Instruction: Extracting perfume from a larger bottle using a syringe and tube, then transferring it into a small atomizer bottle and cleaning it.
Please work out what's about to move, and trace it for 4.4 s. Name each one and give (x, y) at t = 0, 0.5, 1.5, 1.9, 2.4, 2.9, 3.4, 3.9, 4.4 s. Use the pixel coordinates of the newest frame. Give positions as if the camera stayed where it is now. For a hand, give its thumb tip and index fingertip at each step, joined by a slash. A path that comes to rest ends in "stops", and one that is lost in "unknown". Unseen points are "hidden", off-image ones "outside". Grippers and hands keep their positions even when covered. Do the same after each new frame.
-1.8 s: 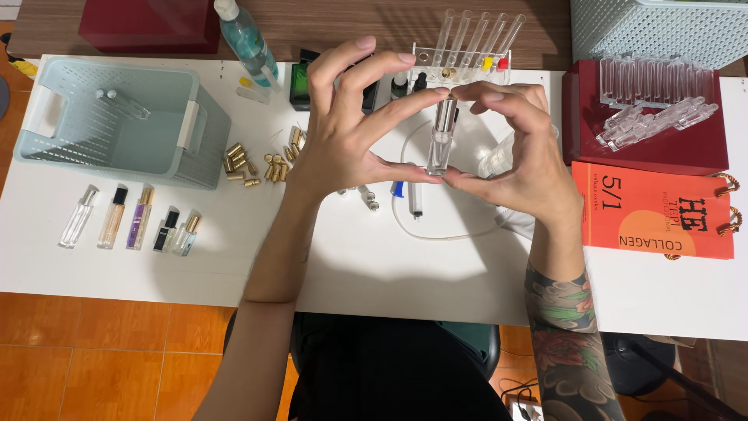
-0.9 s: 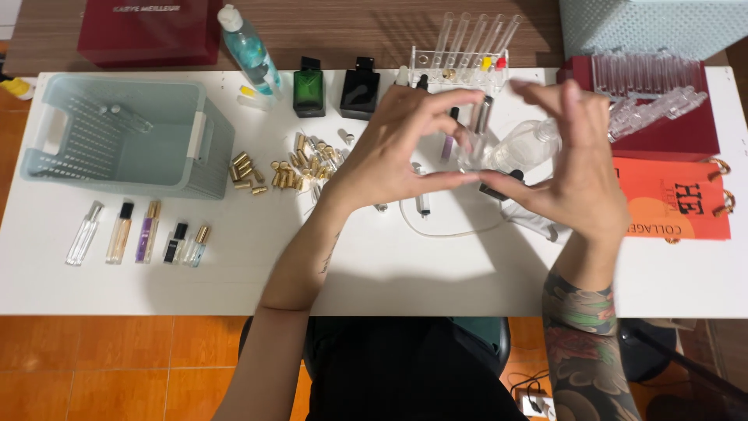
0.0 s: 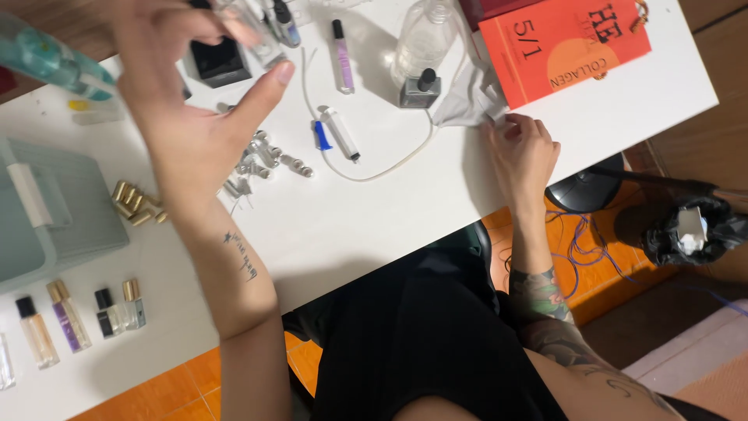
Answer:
clear glass atomizer bottle with silver cap: (252, 32) (253, 49) (290, 49) (270, 62) (265, 73) (257, 75) (260, 81) (281, 91) (260, 74)
white cleaning cloth: (471, 98) (491, 130) (300, 87) (277, 84) (275, 100) (281, 123) (279, 125) (278, 112) (283, 117)
left hand: (278, 73)/(201, 16) (285, 90)/outside (318, 128)/(252, 6) (307, 112)/(216, 9) (300, 114)/(227, 26) (251, 113)/(209, 33) (277, 112)/(222, 44) (252, 104)/(251, 49) (293, 95)/(213, 28)
right hand: (495, 126)/(510, 122) (524, 70)/(516, 69) (298, 40)/(310, 4) (297, 41)/(309, 29) (289, 85)/(269, 61) (293, 111)/(277, 95) (289, 113)/(277, 101) (288, 120)/(277, 100) (301, 101)/(278, 75)

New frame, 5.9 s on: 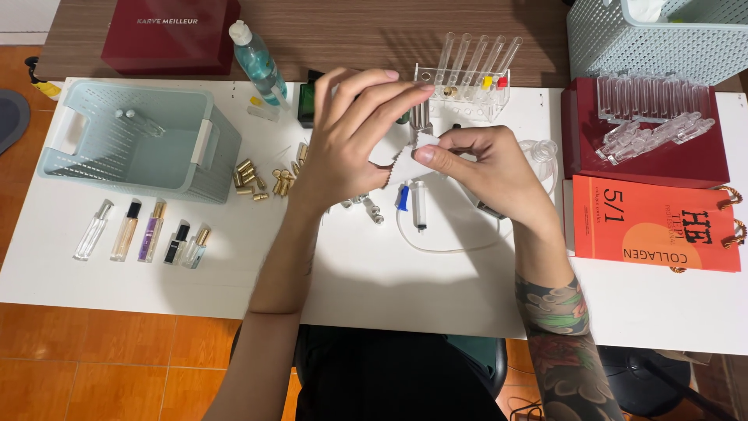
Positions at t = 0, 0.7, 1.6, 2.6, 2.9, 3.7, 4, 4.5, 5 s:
clear glass atomizer bottle with silver cap: (421, 127) (429, 135) (433, 138) (421, 131) (431, 138) (427, 136) (429, 139) (419, 131) (425, 133)
white cleaning cloth: (411, 161) (420, 173) (420, 175) (416, 182) (418, 176) (420, 172) (416, 186) (412, 187) (417, 166)
left hand: (401, 146)/(423, 93) (421, 168)/(433, 105) (411, 163)/(439, 109) (406, 158)/(425, 96) (415, 157)/(437, 105) (422, 170)/(433, 105) (404, 163)/(433, 111) (407, 159)/(424, 98) (410, 159)/(429, 97)

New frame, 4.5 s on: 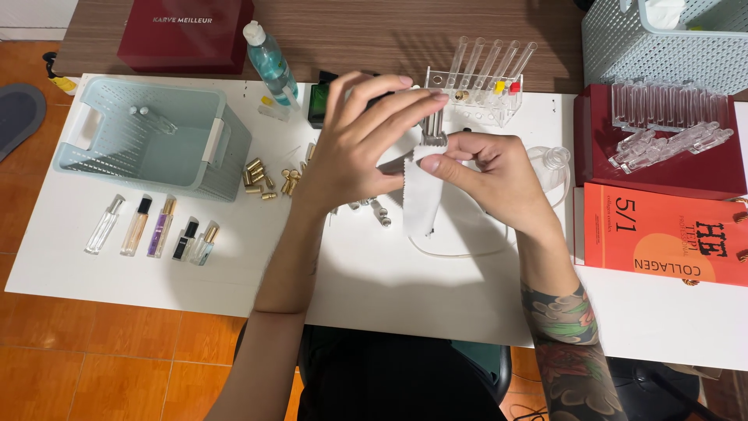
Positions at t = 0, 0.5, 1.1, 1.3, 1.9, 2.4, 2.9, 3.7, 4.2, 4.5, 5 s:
white cleaning cloth: (422, 191) (428, 170) (430, 171) (430, 171) (426, 179) (425, 166) (422, 168) (415, 175) (421, 183) (425, 177) (419, 195)
left hand: (418, 163)/(439, 103) (421, 162)/(443, 102) (427, 167)/(446, 106) (424, 166)/(443, 104) (426, 164)/(433, 101) (425, 164)/(434, 102) (422, 161)/(424, 105) (417, 159)/(414, 107) (417, 174)/(431, 115) (415, 173)/(435, 117) (410, 167)/(432, 109)
right hand: (432, 161)/(439, 169) (435, 156)/(439, 166) (438, 163)/(439, 165) (437, 162)/(442, 172) (438, 177)/(433, 165) (432, 164)/(436, 156) (428, 171)/(427, 164) (421, 177)/(417, 165) (425, 179)/(428, 173) (429, 170)/(425, 162) (428, 174)/(426, 168)

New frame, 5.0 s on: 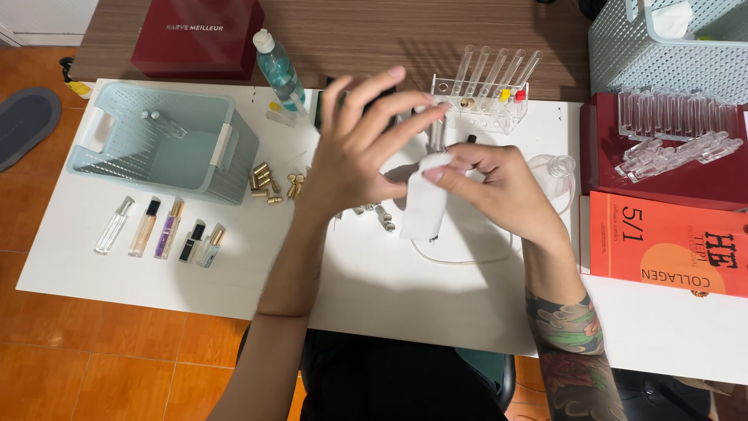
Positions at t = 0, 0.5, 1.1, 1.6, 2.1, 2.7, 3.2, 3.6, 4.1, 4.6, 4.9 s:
clear glass atomizer bottle with silver cap: (436, 146) (436, 147) (447, 151) (444, 148) (444, 147) (441, 137) (441, 135) (436, 133) (438, 136) (436, 135) (429, 133)
white cleaning cloth: (425, 196) (432, 196) (435, 186) (434, 194) (438, 178) (435, 189) (433, 164) (429, 171) (430, 176) (426, 164) (423, 163)
left hand: (417, 168)/(438, 111) (430, 173)/(442, 112) (415, 171)/(452, 120) (435, 172)/(447, 111) (428, 169)/(449, 109) (420, 159)/(441, 100) (447, 172)/(442, 94) (441, 160)/(442, 92) (431, 153)/(443, 97) (413, 156)/(442, 96) (416, 167)/(435, 94)
right hand: (434, 176)/(432, 170) (438, 182)/(435, 175) (443, 173)/(441, 166) (444, 176)/(441, 168) (441, 173)/(440, 165) (443, 170)/(440, 164) (453, 157)/(440, 152) (438, 167)/(432, 153) (448, 144)/(441, 162) (431, 153)/(436, 155) (433, 144)/(429, 147)

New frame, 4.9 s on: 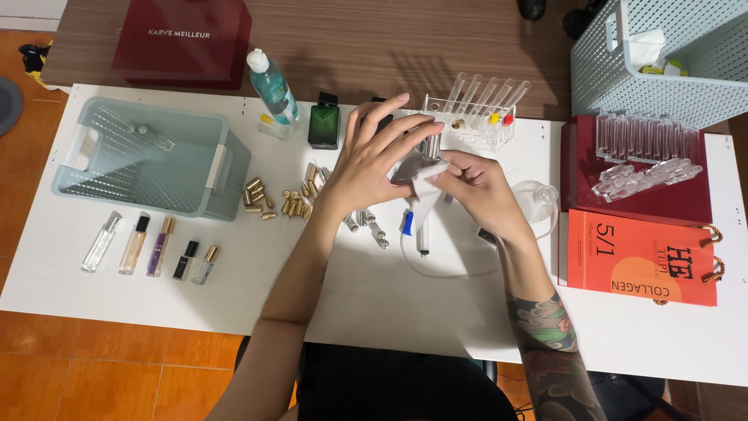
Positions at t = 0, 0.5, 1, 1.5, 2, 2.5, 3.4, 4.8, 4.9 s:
clear glass atomizer bottle with silver cap: (430, 160) (431, 157) (434, 161) (430, 154) (427, 161) (430, 165) (446, 201) (440, 191) (443, 188)
white cleaning cloth: (423, 187) (424, 193) (425, 195) (429, 177) (424, 179) (426, 203) (443, 226) (439, 212) (442, 209)
left hand: (416, 189)/(439, 129) (413, 176)/(438, 126) (415, 176)/(442, 131) (423, 191)/(437, 117) (426, 186)/(434, 127) (414, 196)/(437, 137) (432, 230)/(443, 186) (450, 233)/(452, 156) (445, 227)/(455, 152)
right hand: (433, 171)/(429, 172) (438, 167)/(435, 173) (439, 164)/(436, 176) (436, 177)/(429, 159) (432, 180)/(431, 164) (432, 183)/(427, 184) (453, 203)/(444, 198) (461, 185)/(445, 183) (454, 185)/(443, 179)

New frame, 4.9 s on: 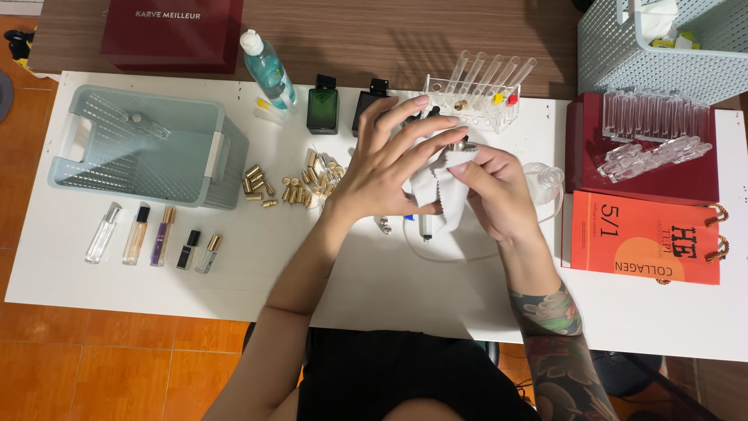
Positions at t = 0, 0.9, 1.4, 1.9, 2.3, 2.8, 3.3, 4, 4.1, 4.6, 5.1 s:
white cleaning cloth: (445, 192) (451, 196) (455, 195) (455, 197) (456, 197) (452, 200) (456, 203) (455, 202) (453, 202) (449, 201) (448, 190)
left hand: (448, 211)/(460, 134) (444, 209)/(464, 141) (440, 201)/(456, 146) (441, 201)/(458, 150) (437, 196)/(465, 147) (442, 213)/(474, 149) (443, 212)/(471, 145) (441, 206)/(461, 150) (443, 214)/(464, 148) (444, 205)/(466, 153) (439, 209)/(465, 148)

